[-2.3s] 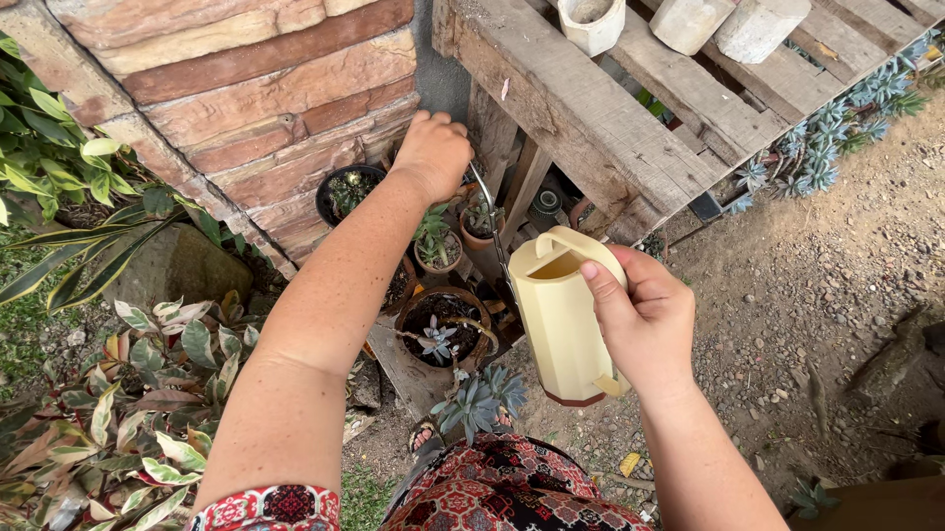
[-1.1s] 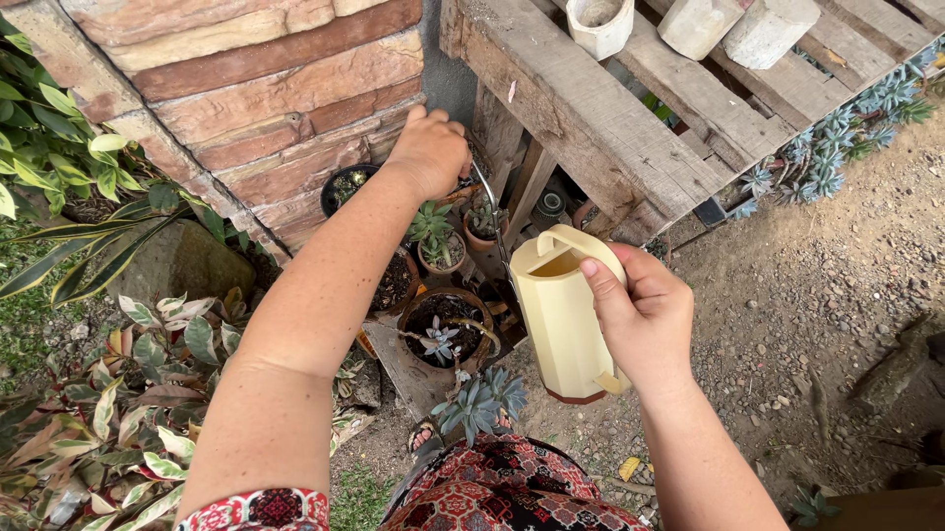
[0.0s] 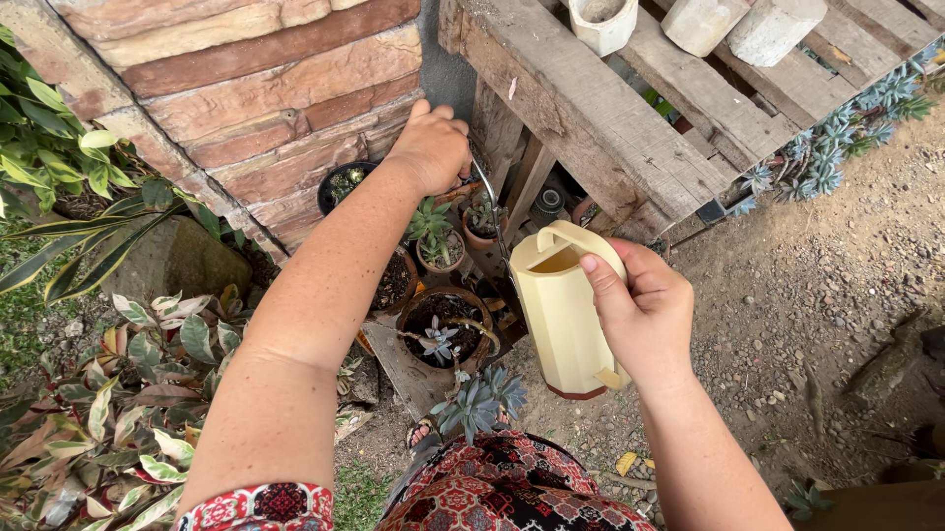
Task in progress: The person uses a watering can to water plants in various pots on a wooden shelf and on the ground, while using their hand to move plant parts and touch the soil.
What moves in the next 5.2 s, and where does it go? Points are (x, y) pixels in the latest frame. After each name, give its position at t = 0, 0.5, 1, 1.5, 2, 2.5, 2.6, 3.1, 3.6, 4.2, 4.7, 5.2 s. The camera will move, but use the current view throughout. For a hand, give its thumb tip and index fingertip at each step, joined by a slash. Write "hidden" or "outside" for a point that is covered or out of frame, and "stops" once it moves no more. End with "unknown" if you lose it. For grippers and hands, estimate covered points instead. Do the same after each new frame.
left hand: (446, 182)/(460, 183) (447, 187)/(455, 186) (440, 187)/(454, 190) (460, 214)/(464, 205) (450, 168)/(458, 171) (442, 167)/(447, 166) (441, 167)/(447, 169) (447, 169)/(448, 174) (432, 201)/(434, 186) (426, 147)/(434, 149) (423, 145)/(442, 141) (378, 192)/(391, 199)

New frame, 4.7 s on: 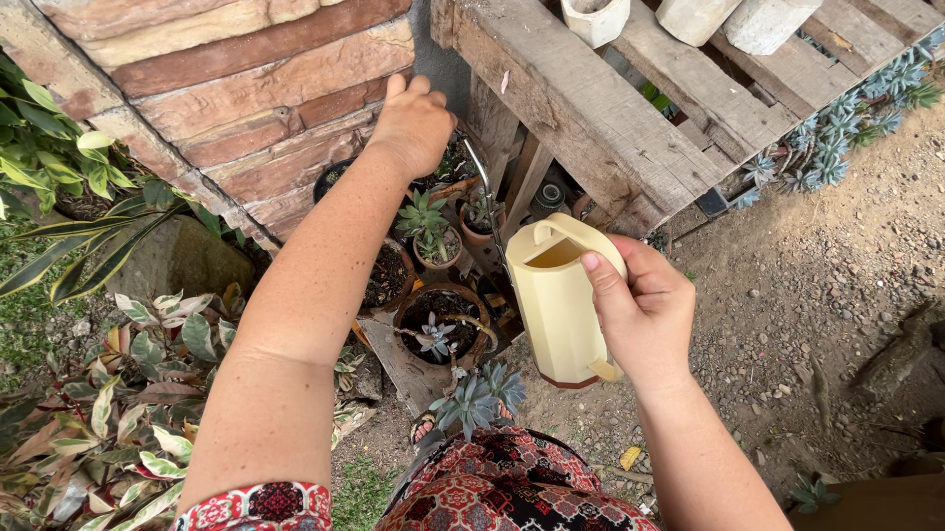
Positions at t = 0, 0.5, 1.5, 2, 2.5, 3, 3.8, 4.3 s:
pale yellow watering can: (564, 299) (566, 301) (578, 314) (571, 318) (580, 326) (588, 332) stops
left hand: (423, 141)/(442, 136) (378, 189)/(391, 195) (405, 204)/(416, 199) (414, 205)/(414, 200) (398, 214)/(409, 212) stops
right hand: (590, 258)/(590, 242) (604, 262)/(604, 245) (613, 265)/(610, 246) (602, 267)/(597, 246) (588, 275)/(585, 258) (600, 284)/(597, 263) stops

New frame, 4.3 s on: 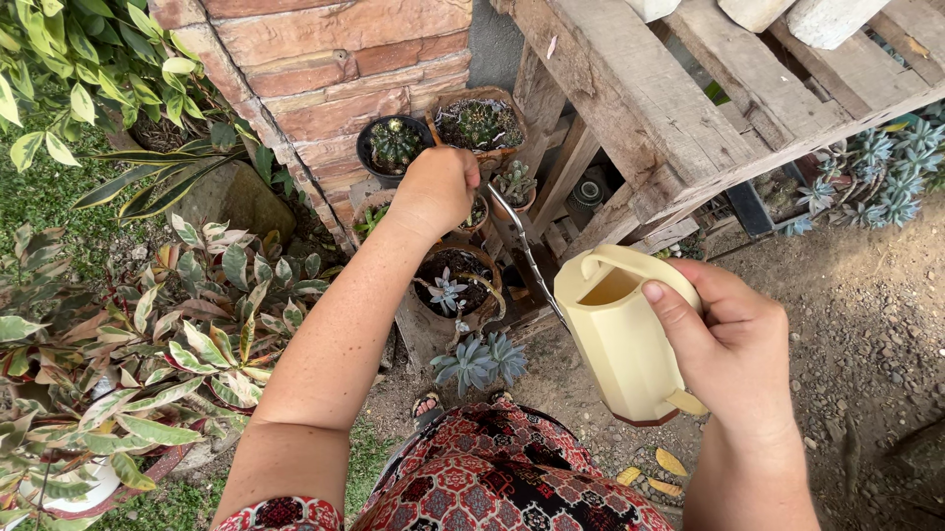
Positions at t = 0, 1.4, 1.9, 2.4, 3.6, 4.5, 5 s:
pale yellow watering can: (623, 333) (632, 324) (621, 308) (618, 307) (600, 303) (592, 302) (576, 292)
left hand: (462, 192)/(473, 184) (452, 160)/(461, 152) (471, 171)/(469, 149) (442, 162)/(461, 150) (440, 186)/(441, 161) (375, 178)/(393, 167) (411, 210)/(418, 201)
right hand: (654, 287)/(655, 266) (662, 277)/(664, 255) (649, 255)/(651, 232) (652, 256)/(652, 238) (628, 258)/(628, 240) (611, 260)/(613, 238) (593, 266)/(594, 237)

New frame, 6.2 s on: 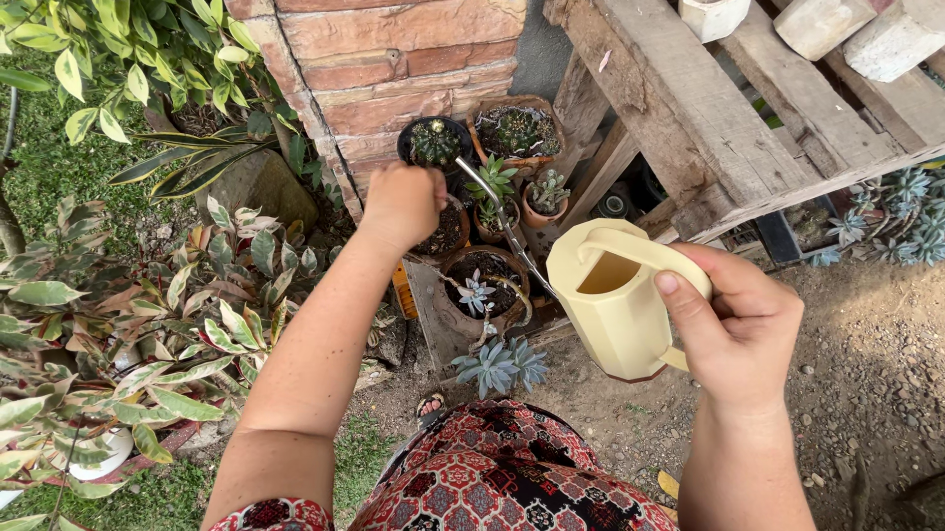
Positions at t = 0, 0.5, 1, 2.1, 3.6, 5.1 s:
pale yellow watering can: (614, 298) (614, 296) (610, 294) (609, 296) (613, 306) (636, 320)
left hand: (433, 204)/(437, 205) (406, 213)/(406, 213) (408, 220)/(407, 215) (395, 188)/(402, 161) (440, 258)/(440, 266) (435, 270)/(433, 262)
right hand: (665, 280)/(672, 253) (654, 277)/(659, 249) (648, 275)/(653, 249) (641, 265)/(645, 241) (641, 275)/(647, 250) (679, 304)/(682, 272)

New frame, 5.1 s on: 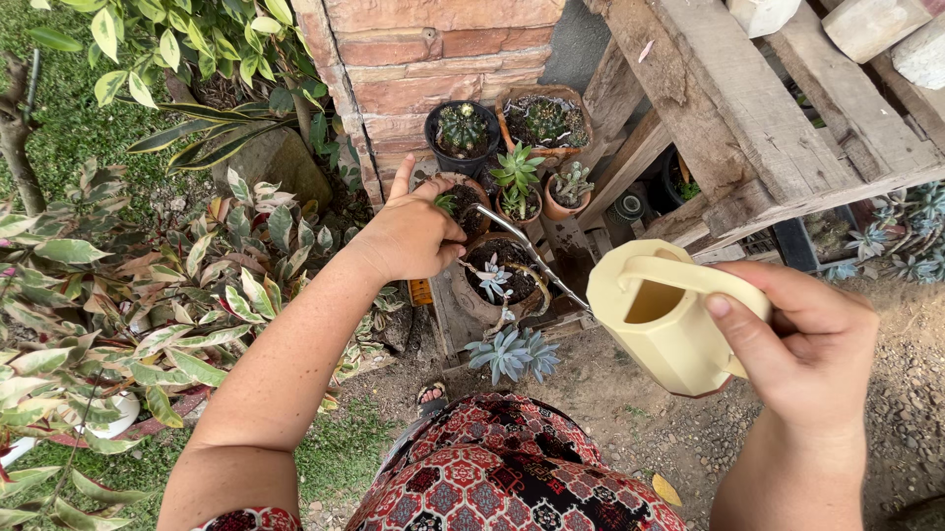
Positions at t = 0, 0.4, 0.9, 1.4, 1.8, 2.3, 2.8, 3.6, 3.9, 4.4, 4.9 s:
pale yellow watering can: (667, 316) (665, 325) (665, 321) (697, 312) (688, 324) (658, 328) (664, 333) (708, 343) (715, 356) stops
left hand: (457, 254)/(454, 246) (455, 265)/(460, 262) (460, 268)/(461, 260) (461, 271)/(458, 271) (473, 277)/(477, 258) (465, 250)/(471, 237) (457, 247)/(468, 237) (496, 259)/(500, 248) (504, 263)/(511, 256) (483, 280)/(492, 264) (484, 268)/(490, 256)
right hand: (714, 302)/(719, 270) (739, 315)/(746, 294) (744, 312)/(750, 287) (773, 305)/(775, 278) (763, 313)/(766, 288) (738, 321)/(741, 294) (739, 321)/(745, 293) (779, 333)/(771, 303) (779, 350)/(777, 317) (774, 354)/(780, 324) (764, 349)/(766, 322)

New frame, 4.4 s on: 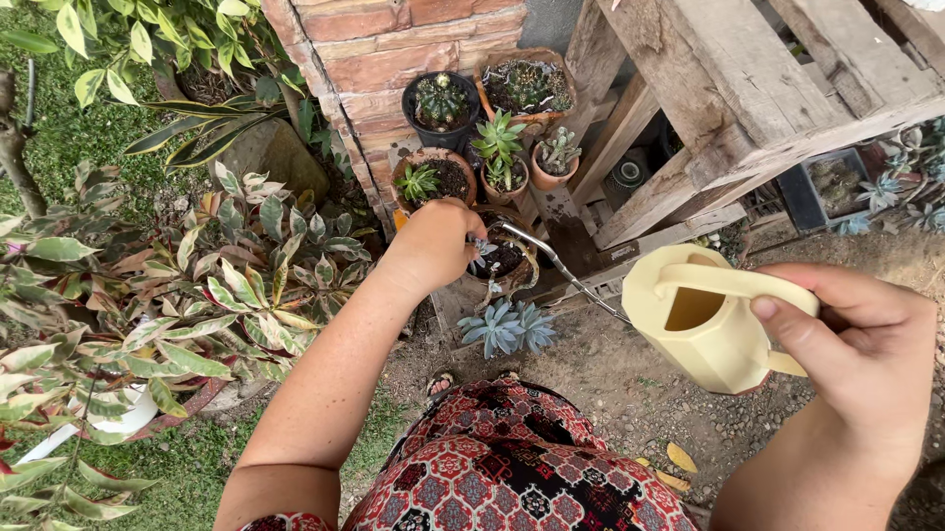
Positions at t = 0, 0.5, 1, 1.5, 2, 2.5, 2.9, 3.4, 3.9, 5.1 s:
pale yellow watering can: (697, 317) (698, 316) (691, 313) (678, 305) (675, 304) (685, 309) (675, 303) (672, 299) (668, 285) (728, 323)
left hand: (470, 257)/(479, 240) (471, 245)/(476, 232) (461, 236)/(474, 231) (464, 246)/(473, 234) (474, 245)/(473, 237) (476, 252)/(476, 240) (480, 251)/(478, 242) (473, 249)/(475, 242) (470, 253)/(476, 247) (526, 252)/(525, 245)
right hand: (763, 312)/(769, 280) (752, 307)/(754, 278) (745, 300)/(745, 272) (754, 271)/(756, 269) (724, 275)/(733, 272) (727, 281)/(735, 277) (720, 273)/(731, 270) (721, 270)/(730, 264) (711, 252)/(719, 246) (772, 299)/(780, 288)

